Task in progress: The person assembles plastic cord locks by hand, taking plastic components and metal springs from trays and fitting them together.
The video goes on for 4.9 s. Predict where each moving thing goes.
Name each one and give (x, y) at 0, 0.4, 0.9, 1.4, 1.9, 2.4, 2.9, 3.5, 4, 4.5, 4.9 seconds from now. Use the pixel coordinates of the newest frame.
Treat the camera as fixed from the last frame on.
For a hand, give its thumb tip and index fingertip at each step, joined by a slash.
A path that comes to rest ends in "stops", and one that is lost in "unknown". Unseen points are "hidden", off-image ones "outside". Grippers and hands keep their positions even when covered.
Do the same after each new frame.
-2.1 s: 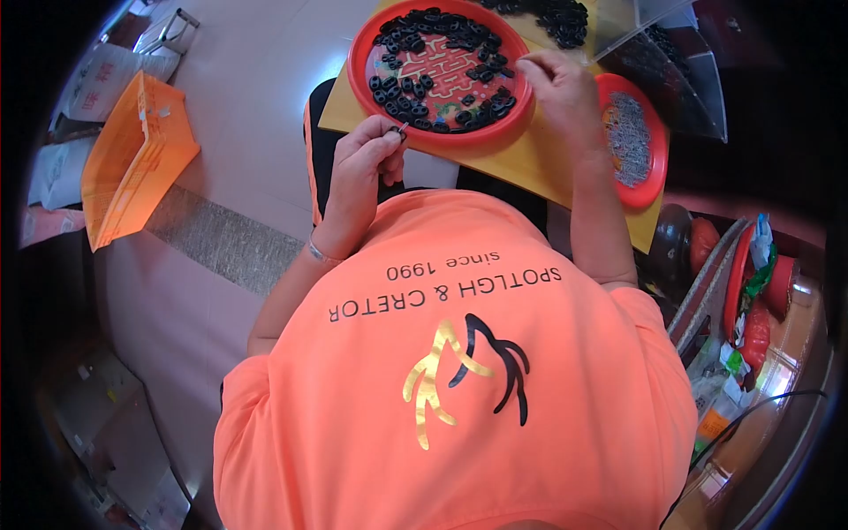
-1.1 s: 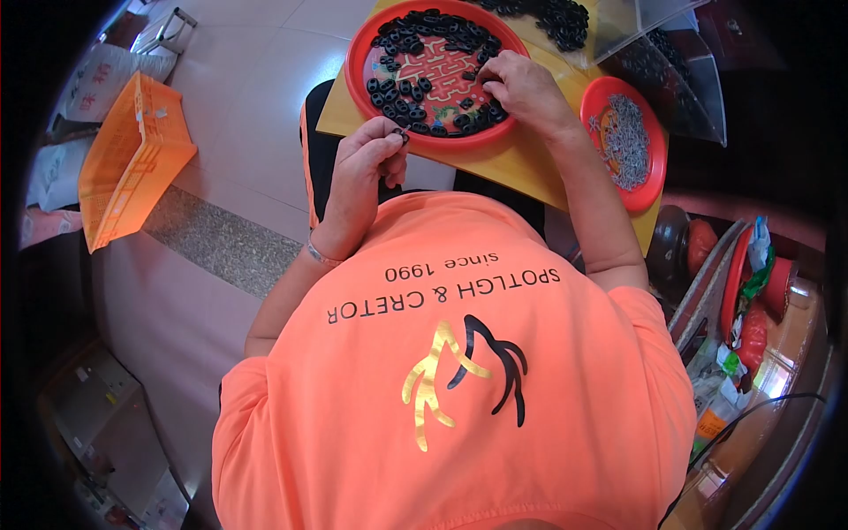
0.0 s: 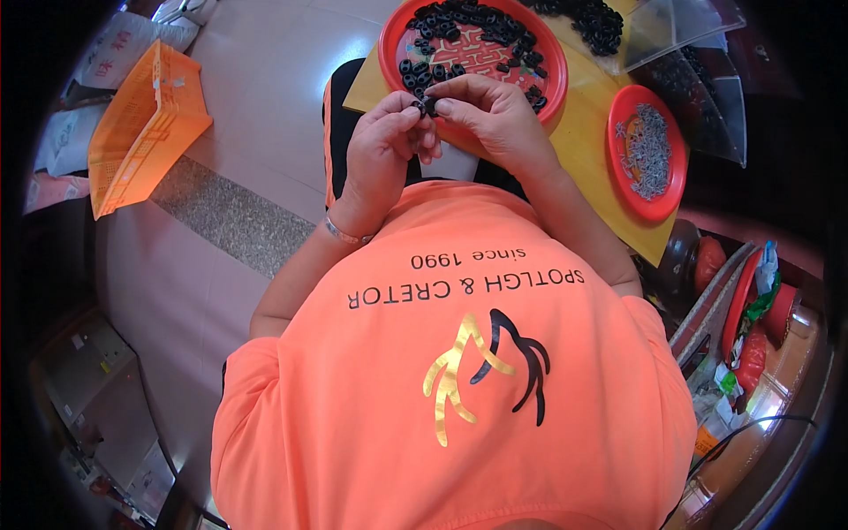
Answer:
black plastic cord lock plunger: (419, 109) (414, 105) (428, 115) (430, 116) (432, 117) (429, 116) (431, 115) (440, 121) hidden hidden hidden
black plastic cord lock housing: (429, 103) (427, 103) (441, 98) (443, 98) (445, 100) (437, 108) (435, 106) (447, 122) (450, 126) hidden hidden
left hand: (408, 107)/(420, 121) (402, 105)/(417, 118) (420, 114)/(431, 124) (425, 117)/(436, 122) (425, 119)/(437, 123) (426, 119)/(436, 126) (423, 115)/(438, 120) (426, 111)/(449, 122) (429, 118)/(448, 134) (437, 107)/(460, 116) (441, 111)/(464, 120)
right hand: (443, 101)/(430, 95) (443, 106)/(427, 95) (454, 98)/(443, 87) (458, 99)/(447, 89) (458, 100)/(448, 88) (452, 110)/(440, 102) (440, 126)/(438, 103) (443, 135)/(443, 110) (446, 132)/(456, 128) (731, 58)/(750, 51) (543, 71)/(538, 61)

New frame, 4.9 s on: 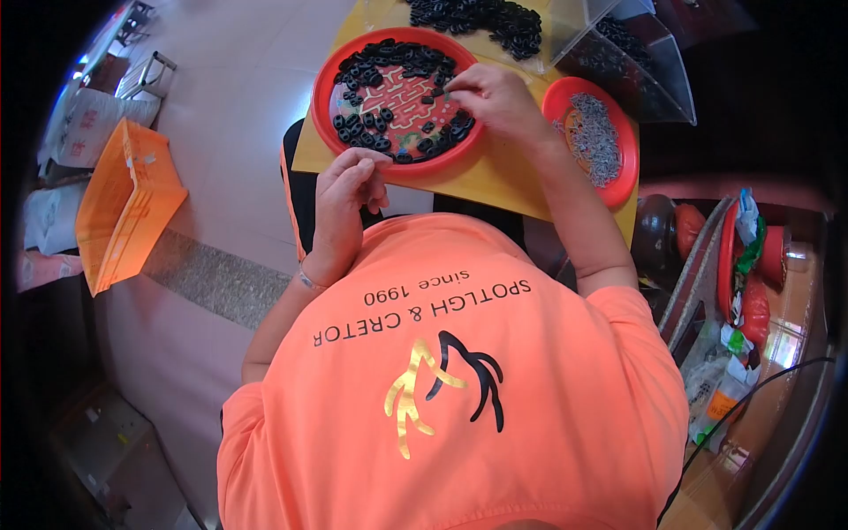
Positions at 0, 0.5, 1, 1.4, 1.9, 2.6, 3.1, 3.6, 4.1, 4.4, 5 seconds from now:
black plastic cord lock plunger: hidden hidden hidden (413, 129) (379, 170) (374, 171) (373, 169) (392, 176) (391, 170) (386, 169) (392, 174)
left hand: (363, 161)/(387, 163) (350, 162)/(373, 165) (352, 165)/(373, 168) (364, 155)/(387, 164) (367, 154)/(381, 162) (366, 167)/(373, 174) (367, 170)/(374, 171) (385, 175)/(389, 179) (384, 167)/(387, 173) (381, 169)/(382, 174) (386, 173)/(386, 180)
right hand: (458, 94)/(453, 85) (467, 90)/(464, 89) (474, 92)/(474, 88) (420, 126)/(414, 117) (391, 175)/(384, 163) (387, 178)/(379, 162) (570, 118)/(570, 110) (567, 123)/(569, 122) (582, 118)/(578, 118) (587, 115)/(592, 124) (565, 114)/(562, 107)

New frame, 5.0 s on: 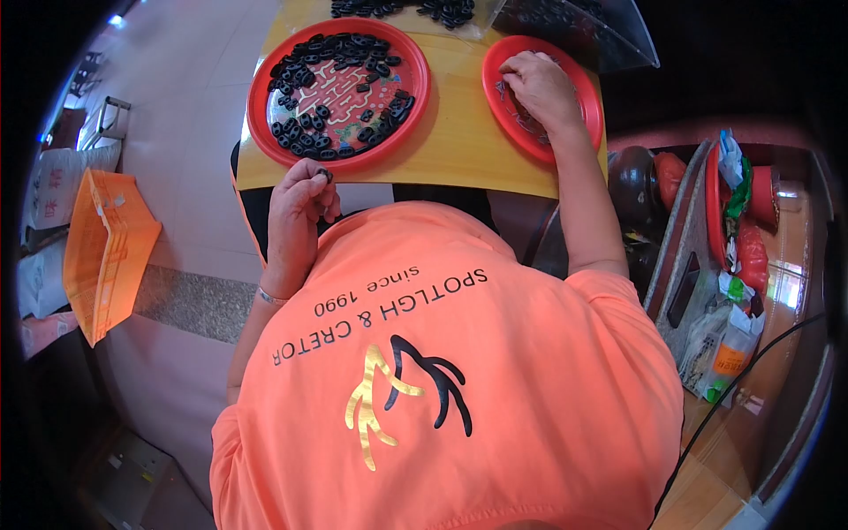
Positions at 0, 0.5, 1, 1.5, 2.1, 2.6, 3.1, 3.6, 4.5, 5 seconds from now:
black plastic cord lock plunger: (325, 175) (327, 170) (325, 171) (314, 175) (307, 169) (321, 164) (325, 169) (326, 174) (305, 181) (295, 184)
small metal spring: hidden hidden hidden (504, 69) (327, 156) (321, 156) (324, 158) (325, 166) (309, 173) (301, 176)
left hand: (318, 176)/(320, 182) (321, 171)/(322, 176) (320, 171)/(320, 181) (308, 174)/(312, 183) (302, 172)/(310, 182) (317, 169)/(323, 175) (322, 173)/(326, 181) (326, 177)/(331, 185) (330, 188)/(327, 188) (293, 189)/(300, 190)
right hand: (510, 75)/(507, 68) (524, 77)/(517, 70) (509, 79)/(506, 77) (508, 65)/(500, 61) (326, 138)/(337, 160) (327, 146)/(327, 152) (331, 154)/(333, 159) (329, 161)/(336, 167) (326, 175)/(333, 180) (323, 115)/(310, 100)

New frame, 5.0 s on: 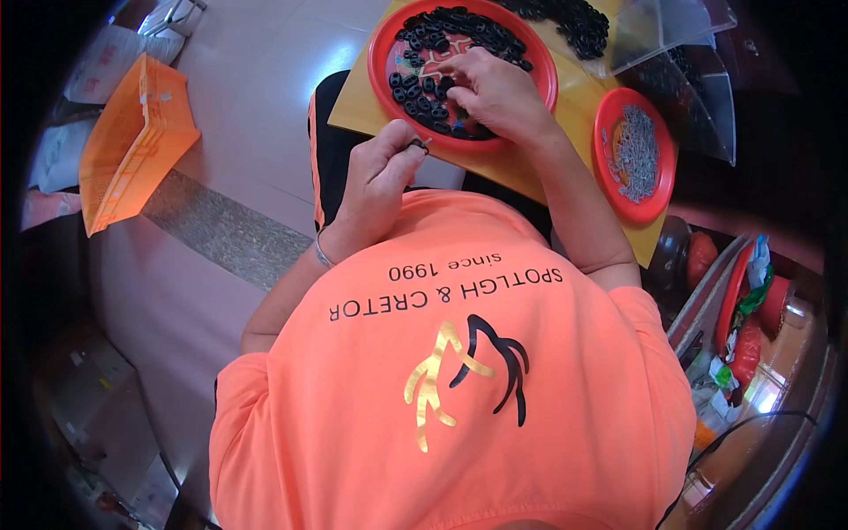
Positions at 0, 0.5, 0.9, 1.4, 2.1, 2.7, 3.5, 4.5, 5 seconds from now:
black plastic cord lock plunger: (419, 146) (428, 139) (472, 133) (469, 139) (443, 127) (439, 131) (437, 137) (451, 148) (607, 132)
small metal spring: (428, 140) (438, 134) (483, 128) (475, 131) hidden hidden hidden hidden hidden
black plastic cord lock housing: hidden (473, 82) (504, 104) (469, 117) (458, 108) (448, 117) (440, 127) (457, 146) (614, 136)
left hand: (417, 149)/(420, 153) (424, 142)/(427, 151) (469, 133)/(470, 145) (461, 139)/(467, 147) (440, 131)/(437, 142) (435, 135)/(433, 145) (430, 134)/(437, 144) (436, 140)/(450, 162) (446, 134)/(464, 147)
right hand: (455, 89)/(446, 68) (479, 83)/(470, 71) (522, 107)/(500, 79) (478, 110)/(473, 100) (474, 108)/(468, 92) (464, 117)/(452, 104) (446, 146)/(441, 123) (453, 157)/(456, 147) (598, 140)/(605, 131)

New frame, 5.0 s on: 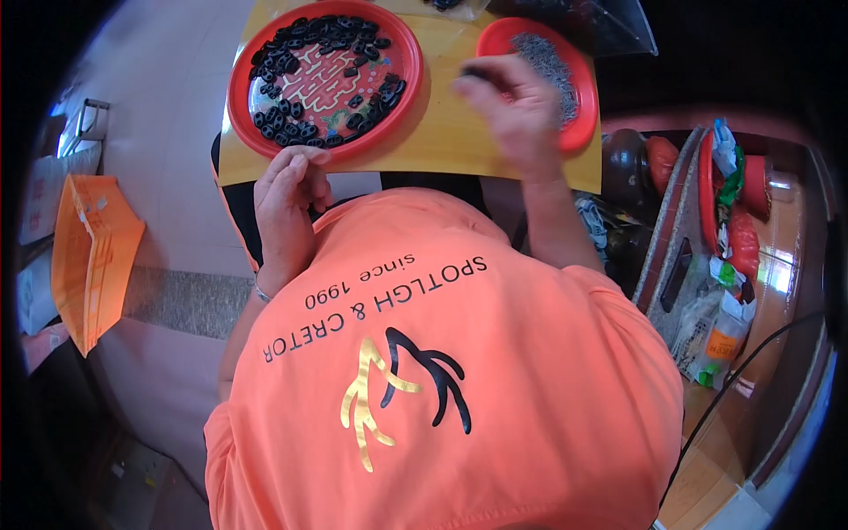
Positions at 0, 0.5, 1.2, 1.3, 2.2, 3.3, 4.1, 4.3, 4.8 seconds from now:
black plastic cord lock plunger: hidden hidden hidden (302, 101) (276, 110) (349, 161) (319, 170) (316, 156) (304, 164)
small metal spring: hidden hidden hidden hidden hidden hidden (513, 57) (431, 76) (319, 146)
left hand: (297, 157)/(324, 159) (300, 167)/(324, 167) (241, 192)/(266, 191) (238, 191)/(262, 190) (257, 160)/(279, 158) (343, 164)/(345, 171) (311, 168)/(316, 180) (310, 160)/(318, 168) (298, 169)/(311, 175)

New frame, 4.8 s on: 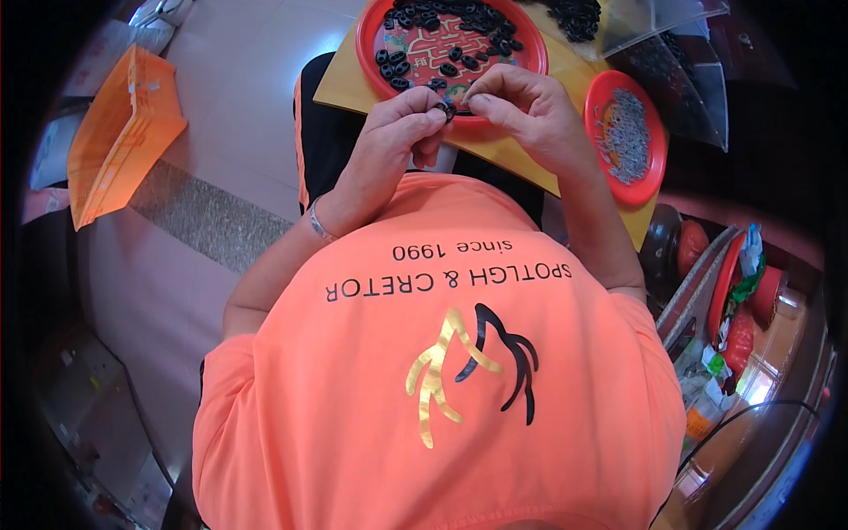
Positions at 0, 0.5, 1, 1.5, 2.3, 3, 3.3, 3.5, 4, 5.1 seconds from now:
black plastic cord lock plunger: (444, 111) (452, 116) (451, 122) (414, 113) (386, 107) (409, 108) (410, 109) (412, 111) (413, 111) (424, 118)
small metal spring: (464, 103) (463, 111) (456, 117) (420, 107) (393, 99) (415, 101) hidden hidden hidden hidden
black plastic cord lock housing: hidden hidden hidden (444, 68) (415, 54) (418, 90) (420, 90) (423, 92) (417, 101) (431, 117)
left hand: (439, 112)/(443, 125) (447, 117)/(450, 130) (452, 123)/(454, 136) (409, 113)/(417, 125) (379, 106)/(391, 122) (400, 107)/(411, 119) (402, 108)/(412, 121) (407, 110)/(414, 123) (409, 112)/(417, 123) (411, 107)/(423, 130)
right hand: (476, 103)/(470, 102) (473, 107)/(470, 104) (464, 120)/(463, 113) (446, 60)/(442, 57) (420, 51)/(416, 49) (433, 83)/(424, 75) (433, 86)/(425, 78) (436, 88)/(427, 80) (429, 98)/(421, 93) (427, 127)/(432, 110)

